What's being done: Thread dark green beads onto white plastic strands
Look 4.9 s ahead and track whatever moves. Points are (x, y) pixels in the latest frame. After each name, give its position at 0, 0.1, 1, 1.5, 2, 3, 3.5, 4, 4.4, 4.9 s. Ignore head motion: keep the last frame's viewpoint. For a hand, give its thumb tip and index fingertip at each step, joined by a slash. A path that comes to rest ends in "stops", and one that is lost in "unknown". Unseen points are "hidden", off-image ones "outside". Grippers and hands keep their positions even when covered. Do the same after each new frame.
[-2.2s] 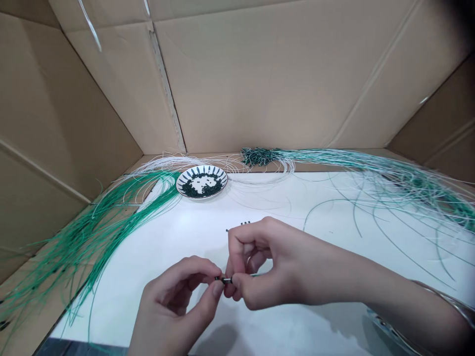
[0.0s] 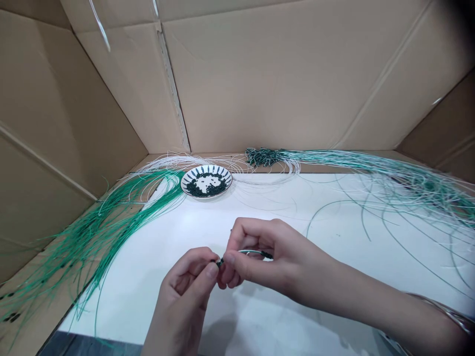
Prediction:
dark green bead: (219, 263) (219, 263) (217, 263) (216, 260) (219, 262) (210, 260) (211, 265) stops
left hand: (226, 256)/(220, 261) (226, 256)/(220, 261) (222, 257)/(213, 260) (215, 259)/(211, 257) (217, 262)/(218, 265) (214, 259)/(209, 258) (214, 265)/(209, 260) stops
right hand: (211, 272)/(234, 269) (210, 271)/(234, 269) (212, 276)/(233, 275) (210, 270)/(229, 278) (224, 268)/(230, 274) (223, 264)/(230, 270) (224, 269)/(227, 277) (221, 268)/(228, 278) stops

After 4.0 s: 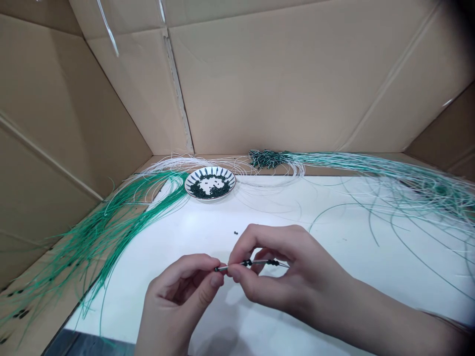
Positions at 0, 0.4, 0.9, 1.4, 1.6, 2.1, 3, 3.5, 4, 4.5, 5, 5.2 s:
thin plastic strand with dark green beads: (251, 262) (250, 262) (251, 262) (252, 264) (252, 264) (252, 263) (254, 259) (234, 246) (224, 244) (226, 248) stops
left hand: (221, 268)/(215, 265) (220, 268)/(216, 265) (221, 270)/(216, 266) (222, 269)/(219, 265) (222, 269)/(218, 266) (227, 268)/(223, 265) (226, 263)/(230, 277) (196, 248)/(200, 260) (183, 251)/(179, 255) (188, 250)/(184, 258) stops
right hand: (226, 271)/(234, 282) (226, 272)/(233, 282) (225, 273)/(231, 284) (228, 277)/(233, 286) (228, 280)/(234, 287) (226, 273)/(233, 281) (227, 274)/(234, 269) (237, 214)/(232, 239) (274, 243)/(253, 234) (269, 248)/(259, 244) (270, 253)/(260, 247) (269, 252)/(259, 246)

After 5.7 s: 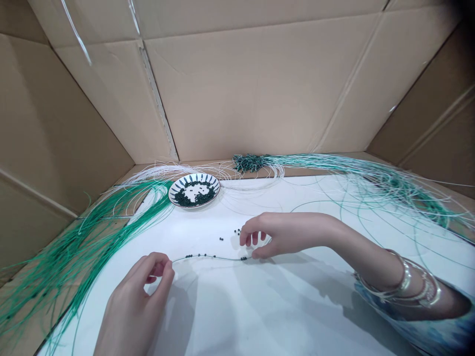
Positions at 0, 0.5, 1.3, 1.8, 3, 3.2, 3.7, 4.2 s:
left hand: (170, 266)/(167, 273) (169, 266)/(167, 276) (163, 274)/(168, 288) (165, 271)/(169, 287) stops
right hand: (253, 259)/(244, 252) (256, 264)/(246, 254) (256, 257)/(252, 260) stops

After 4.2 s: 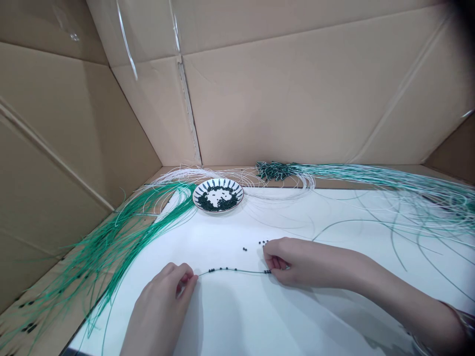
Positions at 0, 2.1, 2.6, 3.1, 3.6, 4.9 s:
thin plastic strand with dark green beads: (233, 269) hidden (270, 277) (299, 262) (333, 246) (322, 261)
right hand: (286, 275)/(284, 276) (274, 274)/(253, 241) (273, 287)/(273, 282) (310, 274)/(312, 272) (322, 263)/(332, 257) (298, 266)/(309, 276)

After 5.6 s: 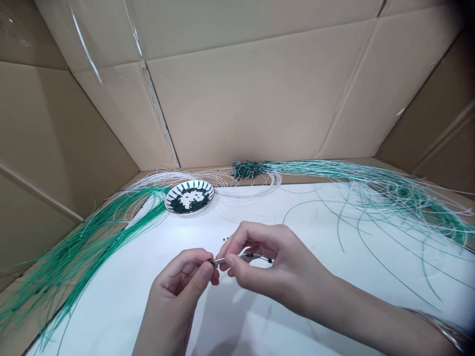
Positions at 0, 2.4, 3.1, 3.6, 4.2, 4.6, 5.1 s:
thin plastic strand with dark green beads: (246, 256) (243, 258) (243, 262) (245, 263) (246, 267) stops
dark green bead: (213, 262) (208, 262) (210, 266) (211, 267) (213, 269) (216, 270) (218, 271)
left hand: (221, 255)/(215, 264) (212, 259)/(208, 261) (217, 263)/(207, 265) (215, 267)/(207, 267) (226, 266)/(212, 268) (227, 269)/(215, 270) (228, 268)/(218, 273)
right hand: (220, 263)/(227, 269) (218, 260)/(227, 271) (219, 267)/(224, 276) (221, 272)/(221, 278) (226, 280)/(227, 287) (231, 283)/(228, 287) (230, 281)/(229, 284)

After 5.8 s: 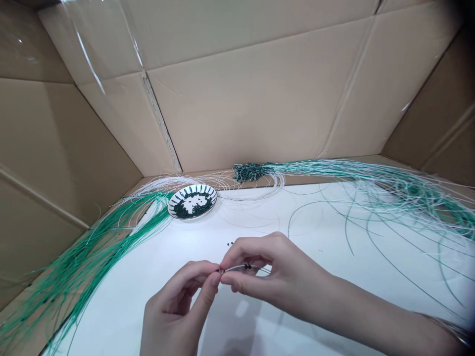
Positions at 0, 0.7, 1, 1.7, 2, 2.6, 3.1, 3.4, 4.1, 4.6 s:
thin plastic strand with dark green beads: (245, 266) (224, 268) (221, 265) (250, 262) (247, 261) (247, 264) (247, 265) (247, 267) stops
left hand: (225, 268)/(220, 271) (216, 264)/(211, 267) (224, 266)/(216, 270) (229, 264)/(215, 266) (232, 270)/(217, 265) (234, 275)/(218, 268) (236, 275)/(221, 268) (239, 277)/(223, 269) stops
right hand: (221, 280)/(222, 282) (216, 278)/(227, 278) (211, 277)/(227, 278) (220, 277)/(235, 276) (227, 268)/(230, 279) (229, 274)/(236, 280) (230, 277)/(237, 282) (234, 277)/(239, 284) (234, 280)/(239, 284) (243, 289)/(244, 290)

